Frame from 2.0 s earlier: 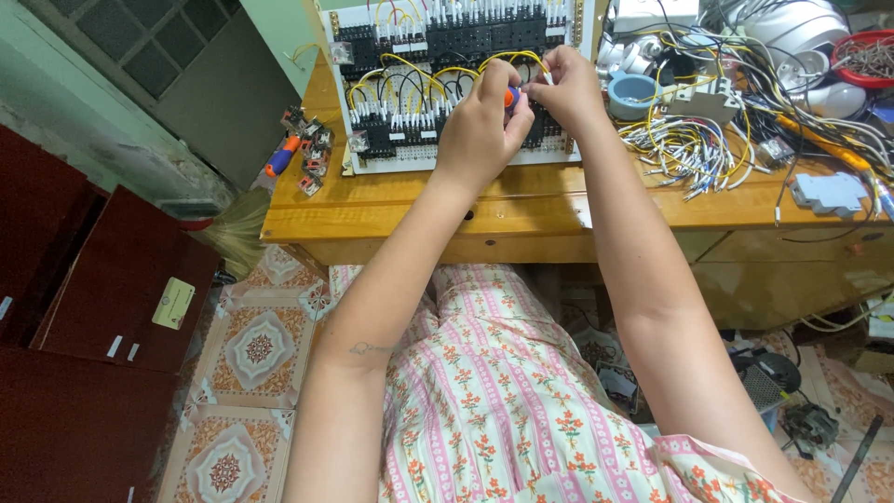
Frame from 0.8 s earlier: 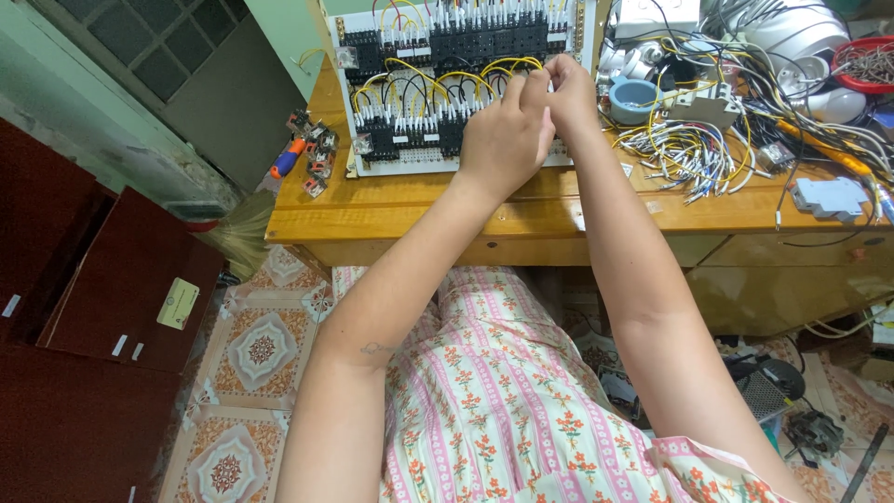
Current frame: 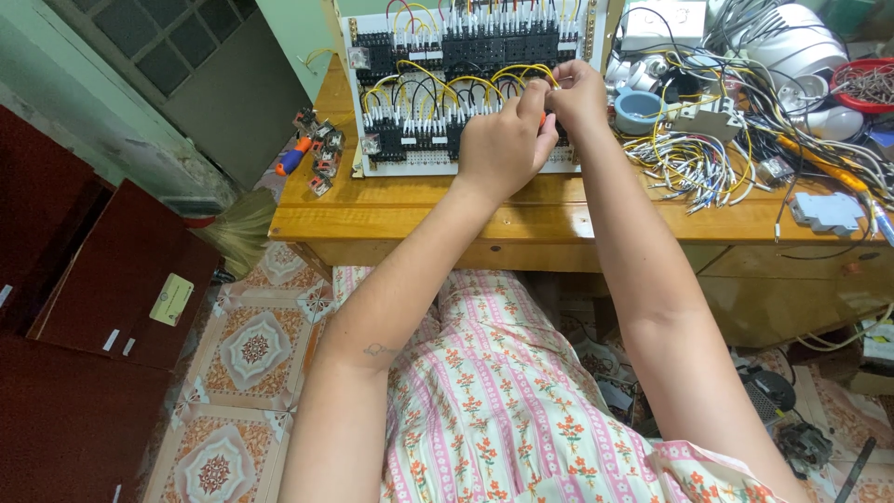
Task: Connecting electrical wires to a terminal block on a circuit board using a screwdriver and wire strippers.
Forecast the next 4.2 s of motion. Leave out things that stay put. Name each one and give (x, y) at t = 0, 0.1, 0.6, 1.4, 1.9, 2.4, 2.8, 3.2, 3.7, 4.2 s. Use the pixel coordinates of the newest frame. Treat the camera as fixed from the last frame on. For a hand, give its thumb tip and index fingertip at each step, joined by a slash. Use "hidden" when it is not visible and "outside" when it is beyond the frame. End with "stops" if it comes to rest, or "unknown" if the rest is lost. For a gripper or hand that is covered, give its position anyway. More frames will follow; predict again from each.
orange and blue screwdriver: (542, 122) (542, 122) (514, 127) (466, 135) (509, 139) (523, 136) (533, 134) (531, 155) (455, 153) (484, 146)
left hand: (551, 118)/(541, 89) (551, 122)/(542, 89) (547, 135)/(550, 102) (476, 146)/(463, 118) (516, 148)/(511, 129) (560, 131)/(540, 117) (559, 153)/(552, 115) (543, 157)/(530, 140) (464, 160)/(452, 149) (491, 150)/(482, 140)
right hand: (548, 94)/(550, 82) (545, 90)/(550, 81) (541, 77)/(549, 69) (540, 98)/(547, 61) (525, 107)/(543, 69) (528, 105)/(543, 69) (530, 108)/(545, 63) (540, 90)/(544, 61) (523, 95)/(520, 99) (491, 109)/(495, 113)

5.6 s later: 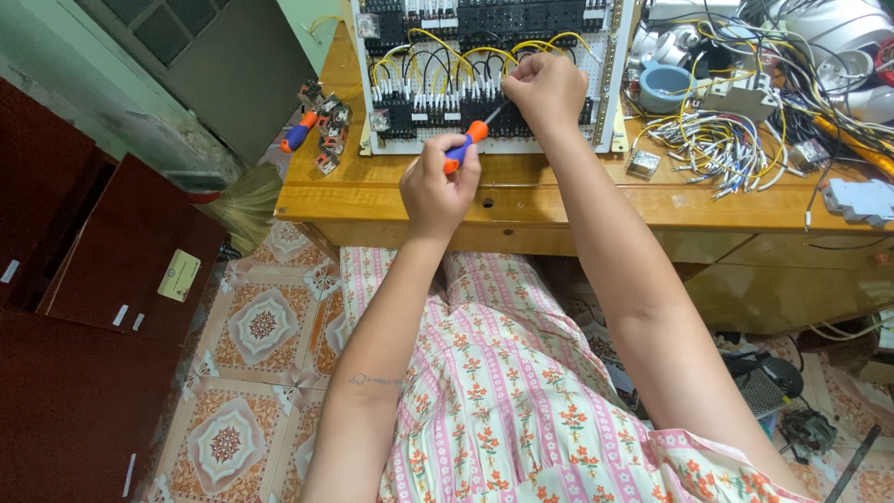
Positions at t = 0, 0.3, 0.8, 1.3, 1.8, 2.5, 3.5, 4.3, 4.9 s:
orange and blue screwdriver: (468, 141) (475, 145) (472, 182) (477, 182) (478, 180) (421, 176) (415, 188) (497, 133) (515, 126)
yellow jumper wire: (567, 35) (566, 31) (463, 113) (702, 101) (688, 86) hidden hidden hidden hidden
left hand: (472, 152)/(461, 143) (480, 154)/(469, 145) (469, 177)/(466, 168) (470, 177)/(465, 176) (472, 181)/(463, 169) (384, 148)/(409, 156) (388, 149)/(421, 166) (515, 129)/(509, 118) (518, 129)/(515, 119)
right hand: (507, 79)/(512, 85) (505, 74)/(510, 78) (465, 137)/(468, 132) (736, 92)/(728, 97) (698, 99)/(708, 91) (491, 144)/(520, 85) (489, 145)/(500, 103) (516, 89)/(523, 87) (519, 87)/(525, 91)

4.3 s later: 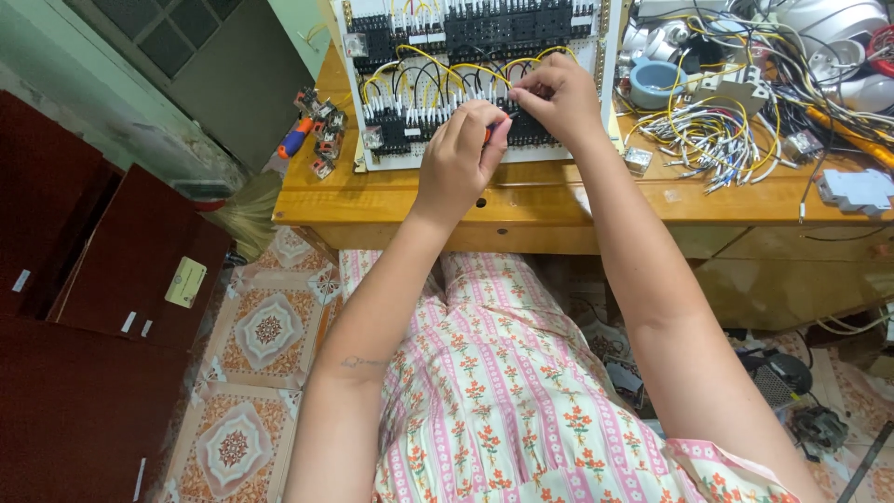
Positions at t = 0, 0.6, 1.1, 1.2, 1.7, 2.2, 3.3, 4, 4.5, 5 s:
orange and blue screwdriver: (489, 134) (506, 127) (521, 121) (518, 120) (521, 123) (524, 126) (512, 111) (517, 118) (415, 158) (425, 182)
yellow jumper wire: (476, 66) (478, 63) (475, 64) (478, 64) (475, 62) (474, 61) (474, 62) (474, 51) outside (746, 86)
left hand: (506, 130)/(500, 120) (510, 129)/(505, 120) (522, 139)/(544, 121) (548, 131)/(539, 121) (527, 128)/(539, 101) (524, 133)/(550, 109) (546, 116)/(527, 81) (526, 114)/(517, 63) (423, 162)/(408, 133) (428, 183)/(416, 160)
right hand: (509, 91)/(516, 88) (512, 89)/(519, 92) (526, 97)/(519, 94) (516, 91)/(517, 92) (514, 89)/(517, 92) (512, 92)/(514, 91) (508, 88)/(514, 90) (501, 63)/(504, 70) (520, 6)/(519, 10) (755, 118)/(748, 123)

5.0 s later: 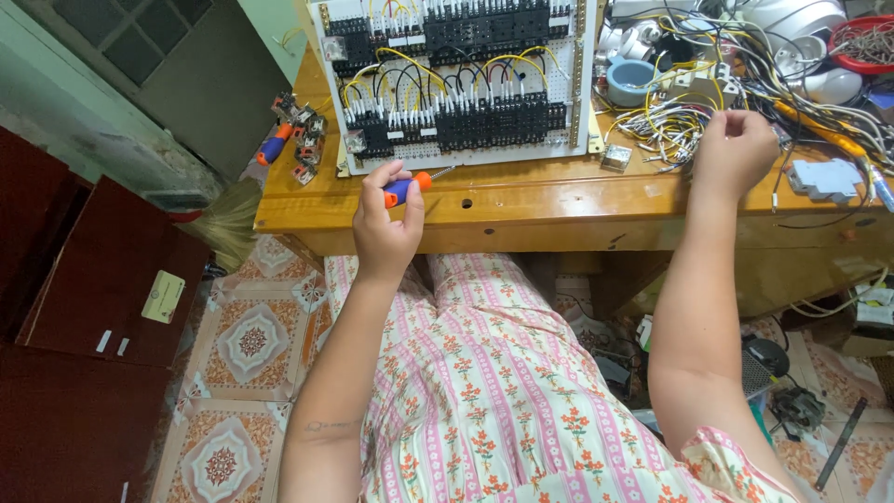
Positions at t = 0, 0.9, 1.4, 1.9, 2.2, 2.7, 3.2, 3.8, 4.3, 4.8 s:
orange and blue screwdriver: (409, 187) (432, 169) (482, 117) (498, 116) hidden hidden hidden hidden hidden hidden
yellow jumper wire: (715, 87) (700, 105) hidden hidden hidden hidden hidden hidden hidden hidden
white jumper wire: (555, 53) (555, 53) (555, 53) hidden hidden hidden hidden (524, 62) (682, 80) (738, 111)
left hand: (412, 188)/(399, 165) (438, 173)/(427, 150) (492, 120)/(484, 108) (507, 117)/(503, 106) (520, 122)/(517, 109) (534, 114)/(525, 100) (536, 133)/(531, 87) (538, 122)/(520, 85) (516, 139)/(527, 95) (511, 145)/(531, 99)
right hand: (724, 117)/(718, 122) (722, 129)/(756, 119) (520, 82)/(522, 87) (504, 83)/(514, 91) (510, 82)/(515, 92) (503, 82)/(512, 89) (508, 81)/(509, 89) (509, 73)/(514, 79) (690, 79)/(685, 76) (727, 113)/(732, 104)

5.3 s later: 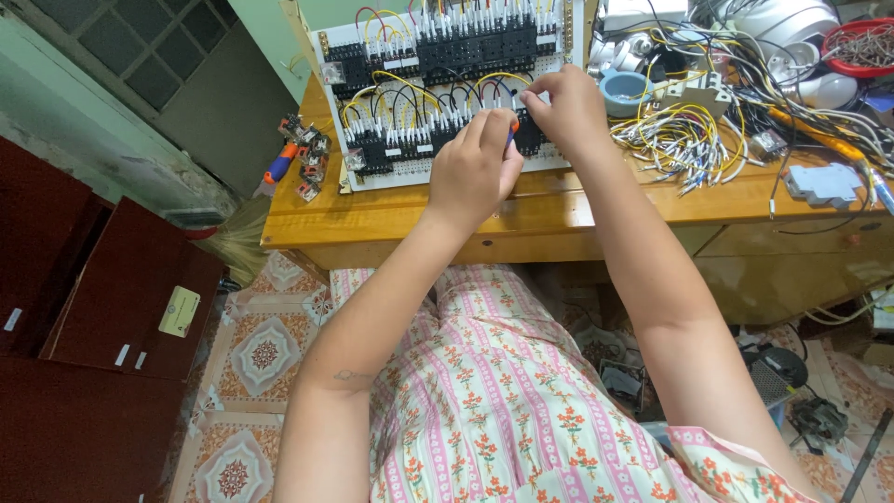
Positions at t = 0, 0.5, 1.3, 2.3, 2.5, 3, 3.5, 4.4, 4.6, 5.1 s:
orange and blue screwdriver: (513, 130) (514, 142) hidden hidden hidden (464, 172) (421, 151) hidden hidden (463, 130)
yellow jumper wire: (503, 75) (503, 75) (503, 75) (503, 75) (503, 75) (503, 75) (503, 75) (491, 75) (481, 85) hidden
left hand: (508, 148)/(508, 128) (509, 151)/(508, 133) (550, 138)/(541, 87) (537, 137)/(531, 91) (547, 137)/(530, 92) (470, 173)/(457, 142) (426, 154)/(416, 141) (468, 154)/(468, 129) (472, 141)/(471, 120) (477, 128)/(457, 117)
right hand: (525, 91)/(525, 96) (514, 98)/(519, 102) (514, 98)/(519, 108) (520, 90)/(519, 99) (522, 88)/(522, 104) (541, 89)/(543, 103) (525, 103)/(533, 118) (501, 75)/(492, 66) (485, 60)/(487, 66) (491, 80)/(496, 85)

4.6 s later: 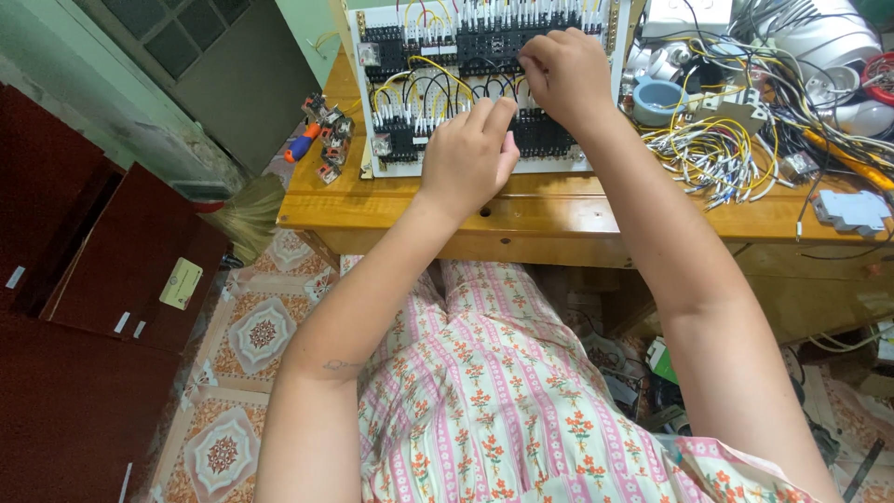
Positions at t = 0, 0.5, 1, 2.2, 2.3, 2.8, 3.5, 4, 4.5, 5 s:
left hand: (506, 136)/(509, 114) (513, 123)/(494, 110) (521, 135)/(504, 94) (521, 122)/(509, 105) (522, 119)/(503, 102) (519, 129)/(498, 82) (506, 138)/(500, 105) (542, 133)/(522, 98) (523, 119)/(506, 95) (499, 124)/(494, 104)
right hand: (524, 55)/(524, 61) (524, 77)/(528, 82) (537, 79)/(537, 90) (531, 79)/(527, 78) (521, 74)/(520, 73) (528, 67)/(514, 77) (538, 78)/(532, 87) (533, 83)/(534, 95) (535, 79)/(535, 88) (527, 68)/(531, 80)

